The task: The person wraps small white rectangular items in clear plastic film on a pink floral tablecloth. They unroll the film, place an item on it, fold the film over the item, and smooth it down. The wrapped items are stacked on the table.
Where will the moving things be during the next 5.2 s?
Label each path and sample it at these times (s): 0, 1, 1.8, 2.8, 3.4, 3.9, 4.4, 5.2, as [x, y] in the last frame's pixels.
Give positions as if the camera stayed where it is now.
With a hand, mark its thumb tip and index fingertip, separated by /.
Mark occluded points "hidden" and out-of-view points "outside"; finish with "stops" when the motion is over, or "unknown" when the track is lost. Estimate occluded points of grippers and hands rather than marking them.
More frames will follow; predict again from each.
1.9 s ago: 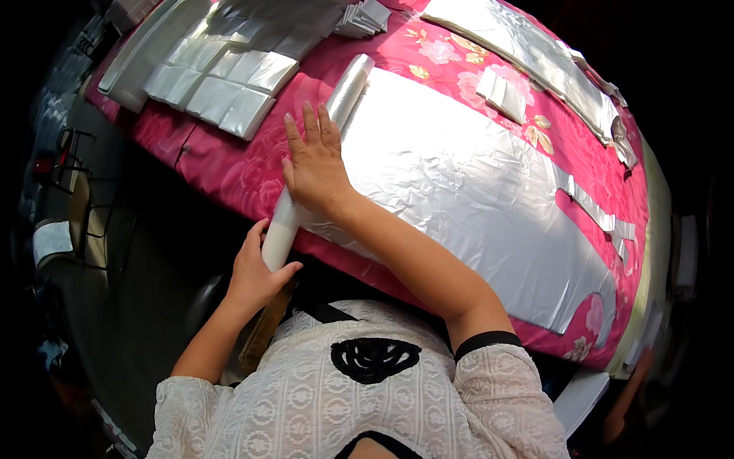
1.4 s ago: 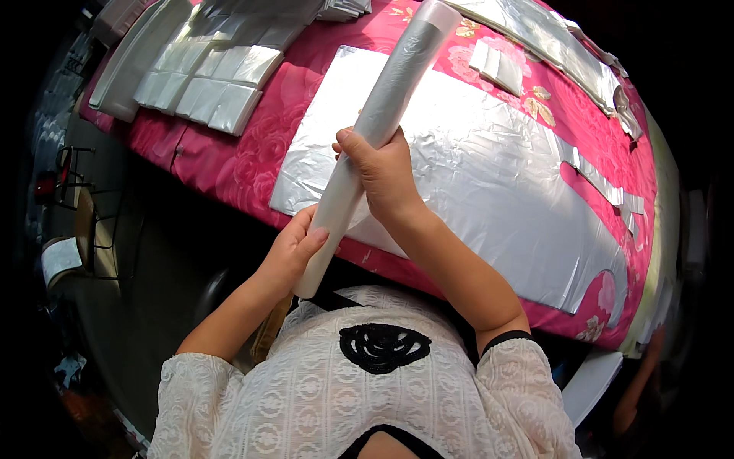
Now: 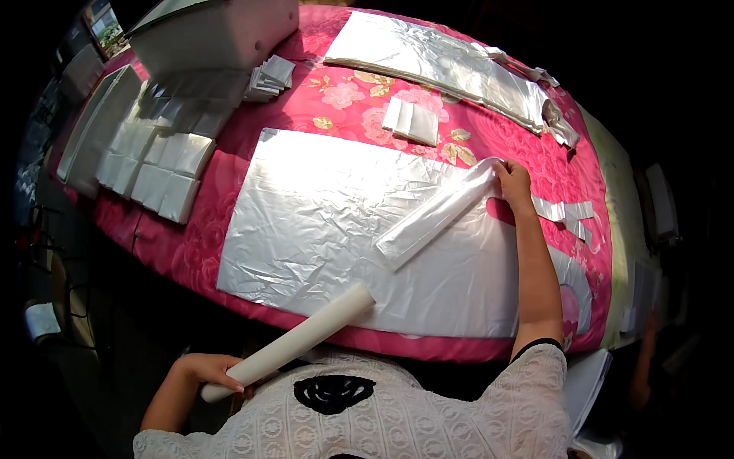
white plastic pipe: [291, 344] [373, 272] [410, 164] stops
thin translucent plastic apron: [439, 212] [370, 233] [366, 256] [374, 235] [376, 225] [374, 251] [365, 247] [368, 250]
left hand: [244, 392]/[258, 386] [354, 353]/[369, 303] [344, 346]/[360, 319] [350, 257]/[352, 227] [365, 279]/[372, 240] [357, 287]/[361, 276] [350, 269]/[347, 240] [390, 292]/[365, 226]
right hand: [494, 162]/[492, 168] [400, 172]/[403, 159] [400, 202]/[388, 176] [387, 256]/[383, 253] [386, 246]/[385, 215] [396, 259]/[382, 249] [382, 251]/[386, 263] [377, 256]/[392, 262]

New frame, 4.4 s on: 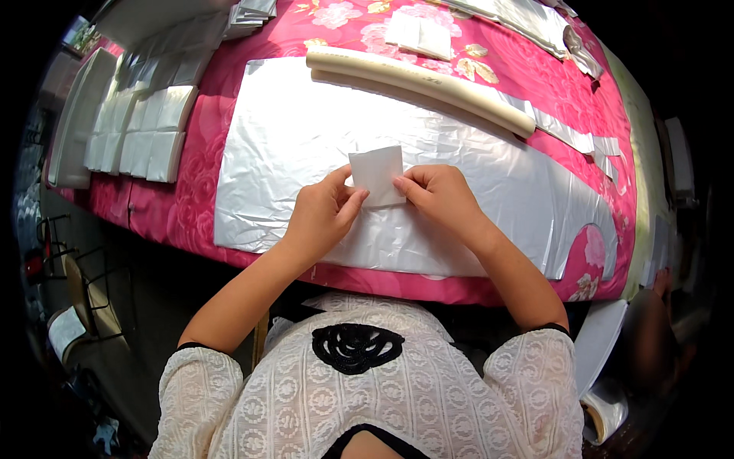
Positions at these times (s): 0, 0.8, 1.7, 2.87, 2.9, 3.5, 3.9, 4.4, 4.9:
white plastic pipe: [427, 83] [427, 83] [427, 83] [464, 196] [469, 198] [496, 211] [520, 207] [486, 212] [489, 213]
thin translucent plastic apron: [377, 176] [382, 179] [316, 288] hidden hidden hidden hidden hidden hidden
thin translucent plastic apron: [442, 155] [442, 155] [442, 155] [442, 155] [442, 155] [521, 206] [467, 188] [367, 170] [395, 171]
left hand: [362, 203]/[356, 169] [409, 226]/[376, 152] [306, 290]/[307, 282] [471, 255]/[483, 196] [475, 258]/[490, 200] [491, 263]/[514, 216] [440, 223]/[438, 225] [248, 155]/[252, 145] [459, 233]/[473, 185]
right hand: [398, 180]/[402, 193] [392, 185]/[410, 192] [313, 271]/[310, 261] [493, 242]/[500, 210] [502, 236]/[509, 206] [600, 229]/[604, 233] [447, 303]/[460, 282] [458, 315]/[467, 309] [459, 316]/[468, 314]

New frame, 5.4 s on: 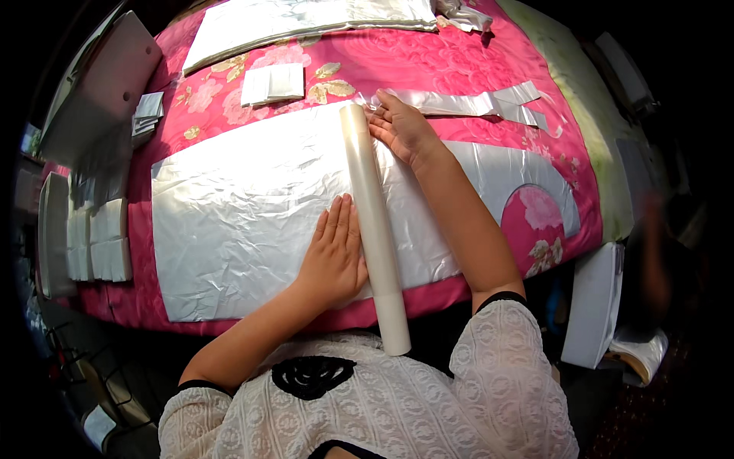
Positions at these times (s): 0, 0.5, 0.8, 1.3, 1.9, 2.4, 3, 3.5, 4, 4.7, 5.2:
white plastic pipe: [373, 224] [373, 224] [373, 224] [373, 224] [356, 228] [212, 259] [175, 267] [178, 243] [234, 298] [251, 333] [257, 286]
thin translucent plastic apron: [281, 207] [285, 209] [256, 212] [240, 221] [240, 221] [189, 239] [175, 243] [173, 212] [252, 234] [322, 178] [290, 211]
left hand: [359, 257]/[352, 207] [362, 257]/[353, 208] [367, 254]/[356, 207] [369, 247]/[358, 204] [313, 264]/[299, 208] [194, 314]/[171, 285] [214, 347]/[190, 320] [201, 322]/[205, 298] [221, 367]/[256, 357] [233, 400]/[249, 385] [225, 311]/[219, 282]
right hand: [383, 88]/[368, 99] [568, 75]/[557, 65] [238, 162]/[241, 141] [204, 319]/[163, 264] [379, 276]/[365, 229] [214, 321]/[198, 299] [162, 257]/[157, 207] [145, 247]/[165, 220] [243, 143]/[251, 141] [339, 89]/[343, 95] [284, 120]/[287, 123]

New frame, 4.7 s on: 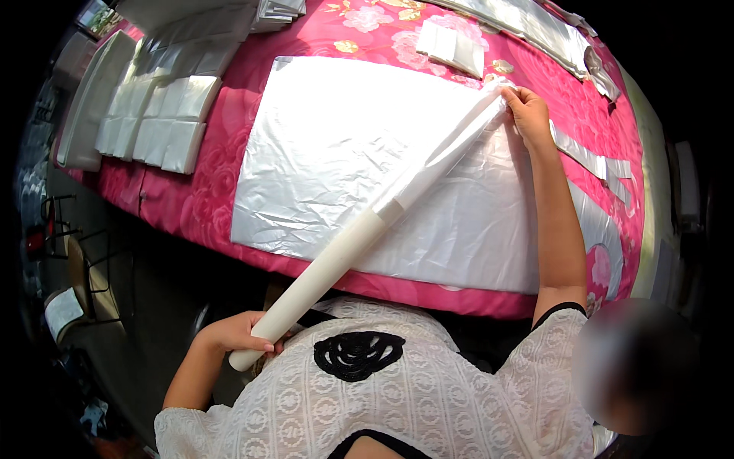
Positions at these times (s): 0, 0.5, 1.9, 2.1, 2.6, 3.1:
white plastic pipe: [319, 281] [372, 237] [403, 211] [403, 137] [422, 93] [422, 93]
thin translucent plastic apron: [442, 155] [405, 172] [398, 184] [393, 200] [395, 205] [397, 215]
left hand: [275, 351]/[290, 335] [316, 252]/[323, 217] [391, 295]/[413, 267] [391, 297]/[413, 268] [362, 302]/[387, 286] [373, 257]/[395, 218]
right hand: [502, 87]/[500, 94] [450, 88]/[446, 90] [406, 226]/[383, 195] [399, 148]/[380, 119] [416, 236]/[383, 219] [419, 237]/[404, 221]

